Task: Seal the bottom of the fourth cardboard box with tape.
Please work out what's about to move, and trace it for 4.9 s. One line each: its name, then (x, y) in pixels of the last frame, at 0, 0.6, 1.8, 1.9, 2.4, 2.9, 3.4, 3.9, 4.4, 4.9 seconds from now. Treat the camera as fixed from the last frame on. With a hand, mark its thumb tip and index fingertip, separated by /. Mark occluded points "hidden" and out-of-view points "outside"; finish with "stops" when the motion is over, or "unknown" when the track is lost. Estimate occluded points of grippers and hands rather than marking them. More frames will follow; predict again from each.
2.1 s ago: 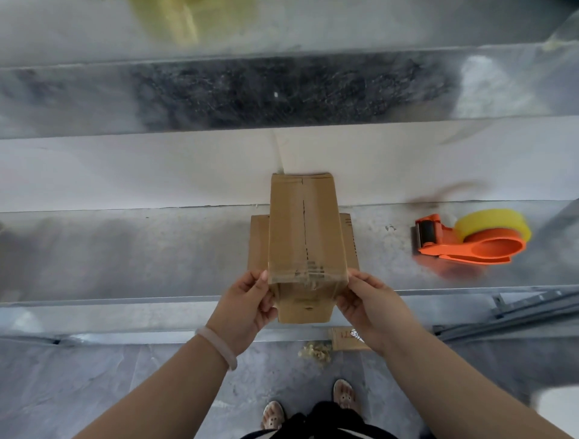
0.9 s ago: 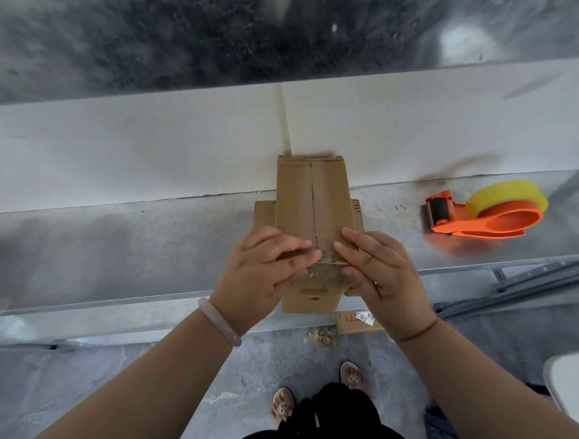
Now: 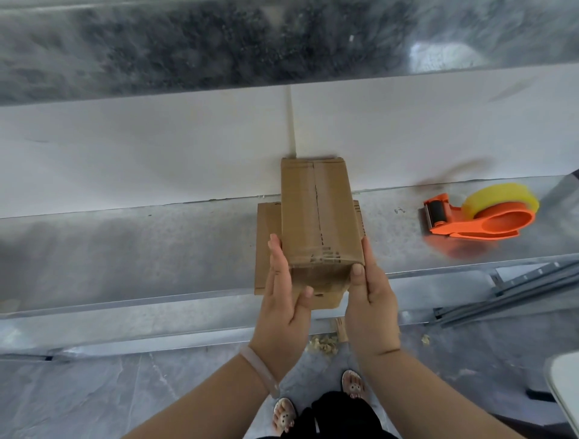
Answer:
small brown cardboard box: (318, 234) (317, 235) (318, 231) (318, 232) (319, 230) (292, 240) (293, 247) (293, 258) (291, 259) (326, 232)
left hand: (308, 280)/(274, 237) (288, 260)/(283, 232) (299, 250)/(288, 219) (299, 251)/(289, 221) (290, 269)/(289, 247) (281, 255)/(216, 229) (261, 256)/(201, 227) (216, 250)/(226, 261) (237, 246)/(215, 241) (302, 245)/(273, 203)
right hand: (356, 265)/(363, 236) (361, 257)/(358, 235) (358, 247)/(355, 220) (360, 248)/(353, 223) (358, 261)/(354, 245) (313, 314)/(300, 274) (339, 195)/(338, 175) (340, 250)/(353, 188) (322, 254)/(322, 227) (359, 272)/(361, 213)

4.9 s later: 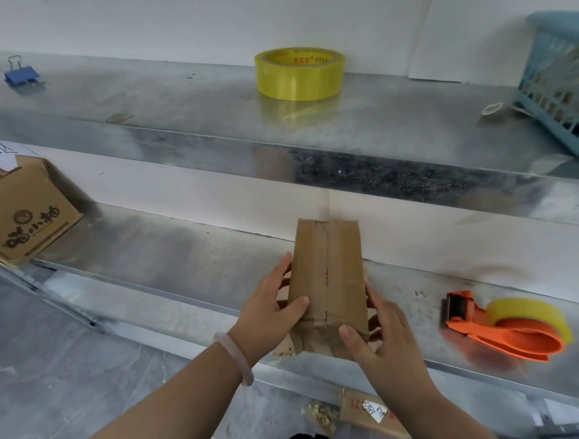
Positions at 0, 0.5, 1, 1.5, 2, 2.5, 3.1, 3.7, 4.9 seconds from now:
small brown cardboard box: (327, 288) (341, 284) (355, 285) (359, 284) (360, 285) (361, 286) (357, 286) (347, 283) (347, 283)
orange tape dispenser with yellow roll: (507, 327) (507, 327) (507, 327) (500, 332) (489, 335) (481, 336) (463, 337) (469, 330) (513, 367)
left hand: (306, 292)/(293, 252) (330, 298)/(321, 262) (338, 302)/(342, 293) (342, 299)/(343, 287) (344, 297)/(346, 286) (346, 296)/(349, 285) (346, 295)/(348, 285) (399, 309)/(398, 275) (482, 325)/(488, 347)
right hand: (342, 330)/(362, 281) (364, 320)/(381, 275) (550, 308)/(544, 297) (530, 321)/(527, 323) (523, 313)/(508, 321) (511, 358)/(501, 357) (461, 350)/(443, 369) (466, 341)/(462, 351) (530, 352)/(475, 331)

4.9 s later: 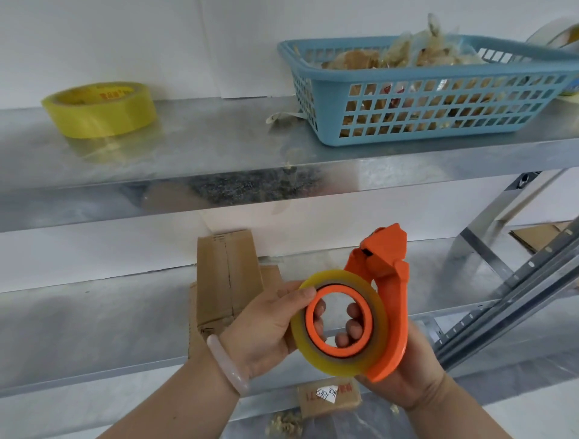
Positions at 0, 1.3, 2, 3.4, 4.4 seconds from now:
orange tape dispenser with yellow roll: (356, 310) (329, 340) (342, 341) (340, 294) (402, 267)
strip of clear tape: hidden hidden (264, 288) hidden (306, 261)
left hand: (319, 287)/(325, 304) (292, 322)/(301, 324) (244, 267)/(251, 275) (371, 319)/(368, 315) (279, 233)/(291, 237)
right hand: (367, 293)/(333, 293) (356, 372)/(329, 300) (367, 362)/(341, 297) (347, 300)/(347, 267) (393, 304)/(380, 279)

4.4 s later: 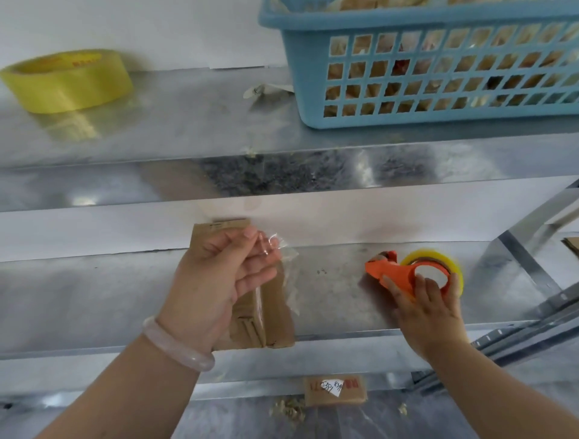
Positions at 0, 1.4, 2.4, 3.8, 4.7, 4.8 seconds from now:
strip of clear tape: (286, 267) (215, 280) (191, 311) (201, 308) (211, 316) (214, 317)
left hand: (257, 232)/(270, 238) (170, 244)/(190, 243) (137, 292)/(146, 293) (155, 319)/(152, 306) (157, 321)/(161, 324) (163, 322)/(166, 325)
right hand: (403, 313)/(392, 283) (207, 348)/(201, 313) (225, 341)/(225, 320) (262, 298)/(262, 298) (257, 303)/(260, 311) (259, 304)/(261, 312)

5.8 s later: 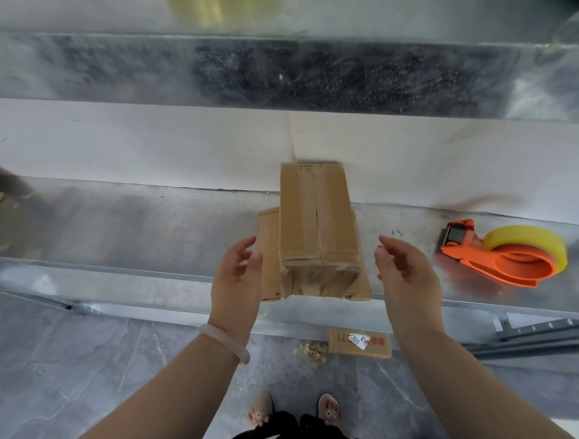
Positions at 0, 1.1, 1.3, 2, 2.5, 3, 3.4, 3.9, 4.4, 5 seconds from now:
left hand: (255, 250)/(256, 236) (286, 270)/(282, 236) (303, 280)/(269, 241) (293, 263)/(279, 231) (316, 244)/(291, 230) (285, 244)/(288, 229) (293, 266)/(282, 237) (280, 263)/(282, 240) (306, 247)/(295, 234) (289, 263)/(275, 231)
right hand: (380, 249)/(379, 239) (351, 270)/(356, 239) (337, 284)/(362, 241) (341, 263)/(355, 232) (324, 250)/(341, 225) (349, 243)/(345, 224) (338, 268)/(344, 242) (352, 261)/(344, 242) (326, 248)/(339, 230) (349, 261)/(351, 233)

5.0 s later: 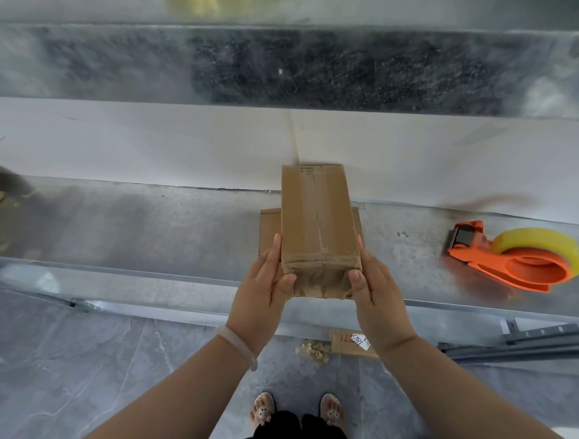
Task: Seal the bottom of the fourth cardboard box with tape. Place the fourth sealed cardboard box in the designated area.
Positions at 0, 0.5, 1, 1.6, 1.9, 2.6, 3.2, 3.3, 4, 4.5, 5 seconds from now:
small brown cardboard box: (318, 233) (316, 234) (314, 233) (337, 244) (350, 258) (373, 277) (327, 260) (326, 259) (324, 258) (330, 252) (324, 238)
left hand: (290, 267)/(276, 233) (302, 281)/(273, 238) (303, 259)/(300, 223) (319, 194)/(306, 157) (330, 212)/(317, 180) (332, 213)/(336, 189) (318, 253)/(314, 231) (321, 249)/(317, 220) (291, 222)/(270, 190) (258, 206)/(279, 221) (261, 271)/(273, 226)
right hand: (353, 265)/(355, 235) (348, 278)/(360, 240) (329, 256)/(326, 223) (377, 259)/(390, 227) (416, 266)/(410, 255) (467, 248)/(446, 243) (326, 248)/(334, 237) (325, 244)/(326, 211) (363, 229)/(378, 192) (407, 212)/(377, 234) (383, 271)/(399, 224)

